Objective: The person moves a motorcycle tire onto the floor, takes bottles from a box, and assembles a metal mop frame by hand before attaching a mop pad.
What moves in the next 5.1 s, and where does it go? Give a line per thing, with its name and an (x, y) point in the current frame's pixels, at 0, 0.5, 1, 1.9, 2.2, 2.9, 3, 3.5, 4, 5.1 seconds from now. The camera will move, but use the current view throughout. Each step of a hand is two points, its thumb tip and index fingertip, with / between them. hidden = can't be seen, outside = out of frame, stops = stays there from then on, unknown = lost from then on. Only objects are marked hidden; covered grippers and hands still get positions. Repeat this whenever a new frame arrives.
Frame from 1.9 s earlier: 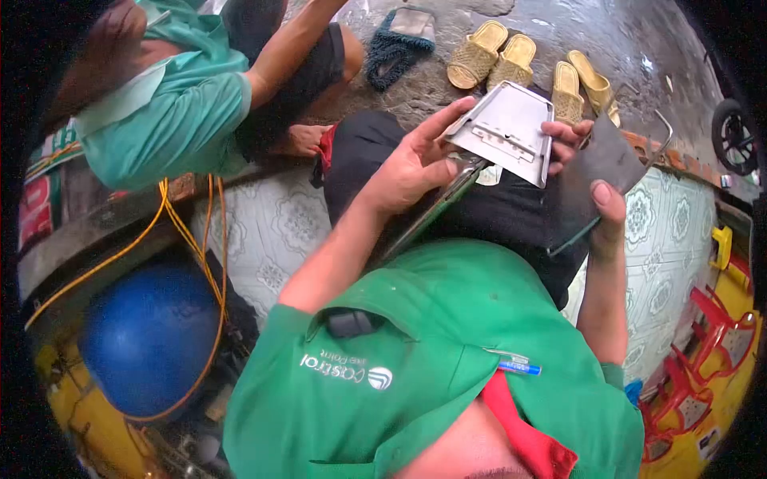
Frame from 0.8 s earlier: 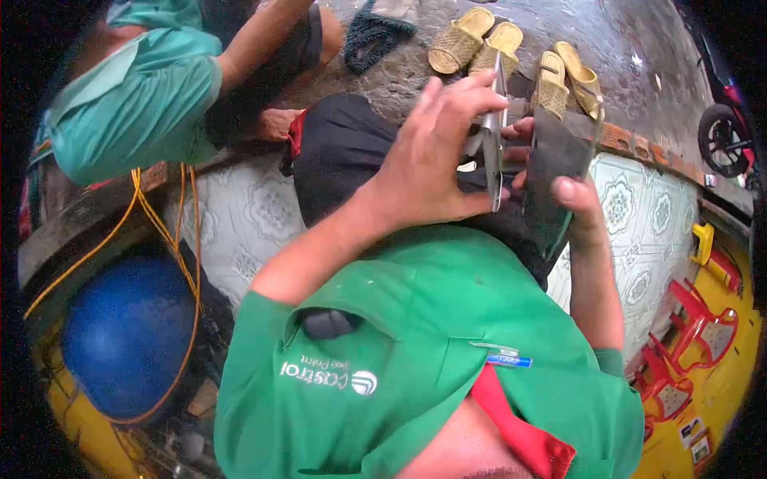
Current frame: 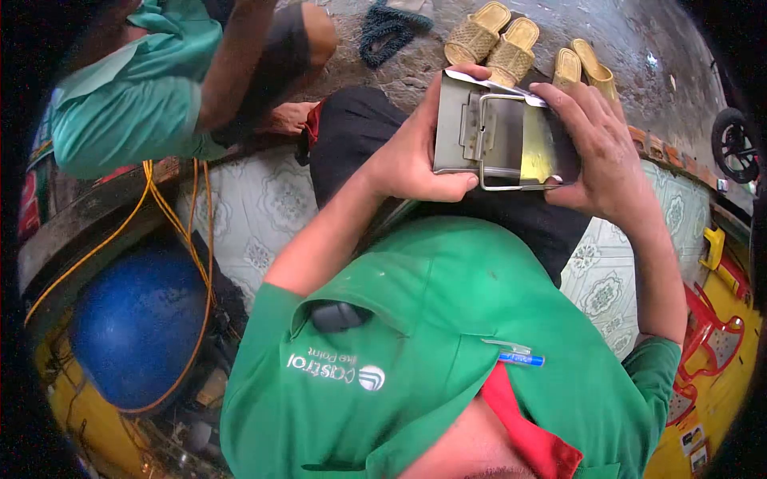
metal mop base plate with pole: (475, 129) (480, 131) (483, 127) (474, 125) (470, 129) (477, 108) (467, 109) (475, 128) (478, 133) (469, 124)
metal mop flap with wire loop: (544, 144) (535, 147) (533, 143) (525, 150) (529, 171) (516, 160) (515, 154) (525, 161) (556, 147) (543, 126)
left hand: (472, 181)/(477, 73) (472, 110)/(488, 70) (465, 106)/(474, 70) (482, 173)/(477, 88) (481, 179)/(473, 91) (470, 142)/(448, 68) (464, 140)/(440, 68) (477, 168)/(458, 79) (470, 174)/(461, 76) (465, 170)/(455, 69)
right hand: (566, 179)/(544, 87) (554, 186)/(545, 91) (522, 191)/(542, 86) (526, 139)/(541, 122) (524, 186)/(560, 124) (514, 196)/(549, 140) (513, 193)/(549, 135) (530, 194)/(552, 118) (564, 191)/(569, 100) (555, 167)/(558, 76)

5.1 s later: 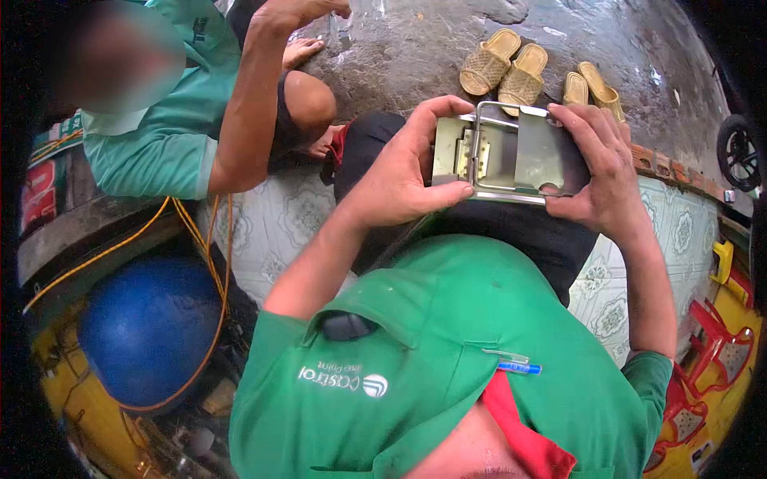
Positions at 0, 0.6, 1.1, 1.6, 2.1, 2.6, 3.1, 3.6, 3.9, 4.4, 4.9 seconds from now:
metal mop base plate with pole: (479, 153) (482, 162) (481, 163) (480, 171) (477, 169) (474, 167) (477, 169) (477, 166) (480, 168) (484, 172) (482, 176)
metal mop flap with wire loop: (545, 153) (548, 177) (548, 179) (547, 172) (535, 171) (520, 151) (522, 157) (526, 164) (528, 165) (534, 171) (534, 172)
left hand: (475, 194)/(468, 103) (477, 207)/(471, 110) (477, 153)/(464, 115) (476, 143)/(469, 108) (467, 146)/(478, 131) (460, 141)/(471, 129) (453, 143)/(466, 135) (459, 142)/(472, 141) (457, 142)/(469, 137) (465, 140)/(473, 133) (470, 147)/(480, 133)
right hand: (557, 190)/(558, 107) (564, 216)/(559, 125) (569, 221)/(560, 127) (578, 207)/(547, 111) (570, 202)/(535, 131) (523, 212)/(510, 196) (513, 210)/(506, 196) (504, 205)/(520, 199) (508, 217)/(522, 210) (505, 225)/(505, 210) (504, 231)/(498, 217)

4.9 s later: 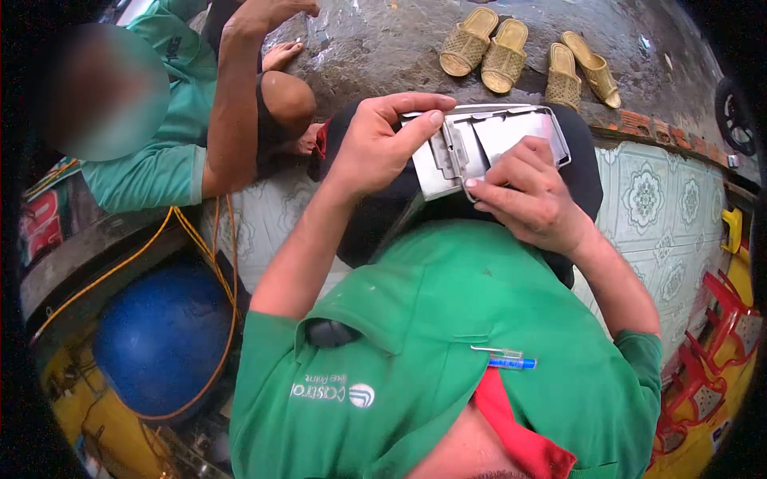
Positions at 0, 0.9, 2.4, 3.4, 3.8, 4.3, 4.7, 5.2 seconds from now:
metal mop base plate with pole: (458, 148) (452, 151) (438, 142) (438, 141) (439, 141) (456, 134) (461, 133) (462, 136)
metal mop flap with wire loop: (511, 137) (500, 150) (495, 139) (507, 134) (491, 128) (497, 104) (530, 101) (529, 109)
left hand: (440, 120)/(451, 106) (434, 124)/(447, 105) (421, 110)/(429, 101) (419, 184)/(422, 96) (432, 155)/(428, 119) (419, 144)/(434, 152) (432, 159)/(442, 151) (455, 151)/(426, 128)
right hand: (487, 203)/(476, 187) (503, 184)/(488, 103) (524, 173)/(483, 93) (537, 160)/(483, 109) (524, 147)/(474, 119) (508, 117)/(483, 111) (503, 117)/(491, 116) (509, 126)/(495, 119)

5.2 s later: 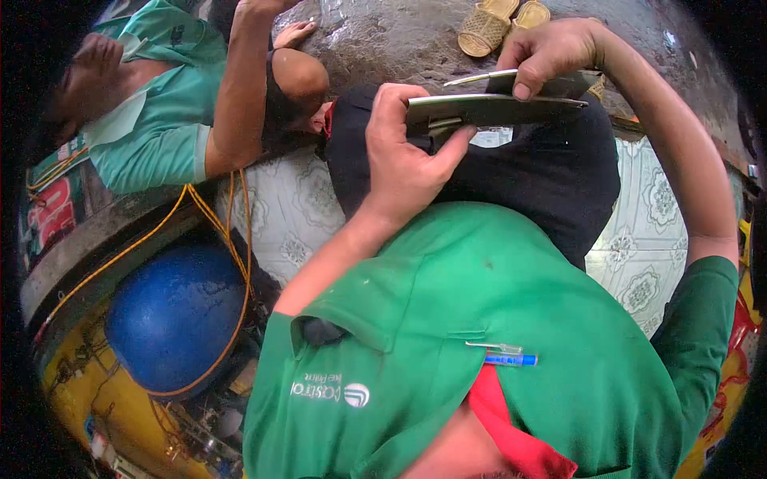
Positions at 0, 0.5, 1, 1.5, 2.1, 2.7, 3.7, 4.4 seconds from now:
metal mop base plate with pole: (470, 111) (453, 113) (457, 122) (459, 125) (447, 125) (434, 132) (435, 133) (435, 138)
metal mop flap with wire loop: (545, 86) (513, 97) (517, 103) (525, 107) (514, 113) (512, 121) (500, 113) (479, 101)
left hand: (462, 128)/(429, 102) (457, 125)/(430, 119) (461, 142)/(430, 134) (450, 153)/(433, 140) (437, 155)/(424, 137) (365, 64)/(393, 87) (414, 103)/(424, 85) (417, 104)/(436, 78)
right hand: (522, 103)/(508, 97) (541, 114)/(497, 90) (559, 122)/(499, 92) (554, 156)/(493, 101) (542, 174)/(479, 105) (530, 182)/(473, 114) (516, 162)/(469, 108) (505, 152)/(459, 145)

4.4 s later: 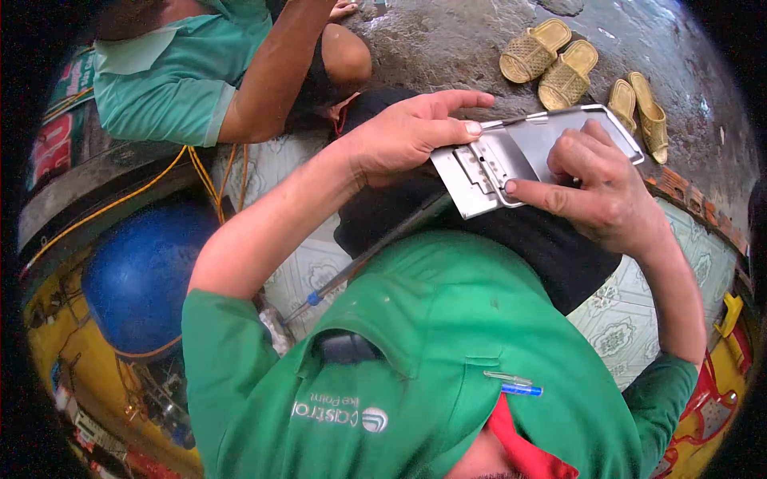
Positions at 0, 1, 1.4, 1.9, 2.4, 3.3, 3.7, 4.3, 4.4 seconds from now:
metal mop base plate with pole: (484, 168) (483, 164) (485, 163) (486, 170) (490, 179) (500, 178) (496, 185) (503, 198) (502, 201)
metal mop flap with wire loop: (546, 151) (527, 143) (530, 149) (531, 148) (540, 148) (543, 149) (540, 150) (553, 150) (557, 150)
left hand: (481, 131)/(498, 106) (472, 133)/(494, 115) (473, 134)/(496, 117) (475, 135)/(498, 122) (481, 146)/(498, 157) (477, 154)/(498, 142) (479, 176)/(489, 167) (488, 179)/(492, 165) (489, 181)/(499, 165)
right hand: (553, 205)/(519, 189) (529, 201)/(525, 180) (519, 206)/(523, 186) (523, 229)/(522, 197) (521, 225)/(520, 199) (521, 201)/(526, 183) (523, 194)/(533, 172) (523, 198)/(532, 182) (521, 200)/(530, 186)

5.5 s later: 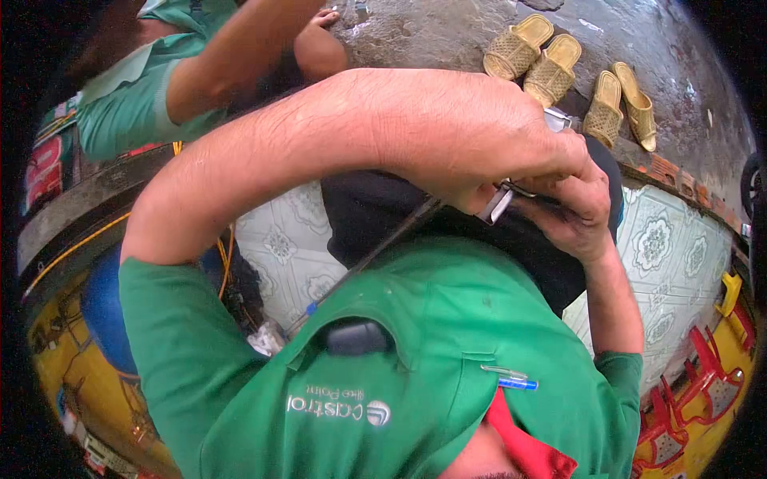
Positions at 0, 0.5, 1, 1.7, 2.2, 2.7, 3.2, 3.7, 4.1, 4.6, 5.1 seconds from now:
metal mop base plate with pole: (495, 204) (469, 177) (468, 156) (488, 175) (492, 178) (488, 180) (487, 177) (489, 184) (489, 186) (490, 170) (483, 171)
metal mop flap with wire loop: (527, 186) (516, 136) (512, 146) (531, 143) (529, 143) (535, 150) (537, 145) (525, 162) (536, 152) (576, 129) (576, 137)
left hand: (494, 192)/(563, 185) (490, 158)/(545, 124) (458, 175)/(458, 157) (460, 185)/(474, 188) (457, 195)/(469, 199) (454, 205)/(456, 206) (452, 215)/(449, 203) (455, 223)/(458, 212) (458, 211)/(463, 208) (482, 213)/(478, 174) (472, 251)/(472, 141)
right hand: (515, 203)/(521, 182) (510, 168)/(516, 145) (497, 160)/(500, 139) (521, 192)/(517, 176) (532, 197)/(523, 187) (525, 218)/(509, 200) (526, 219)/(506, 206) (528, 215)/(517, 168) (558, 124)/(564, 110) (630, 74)/(612, 64) (647, 93)/(634, 80)

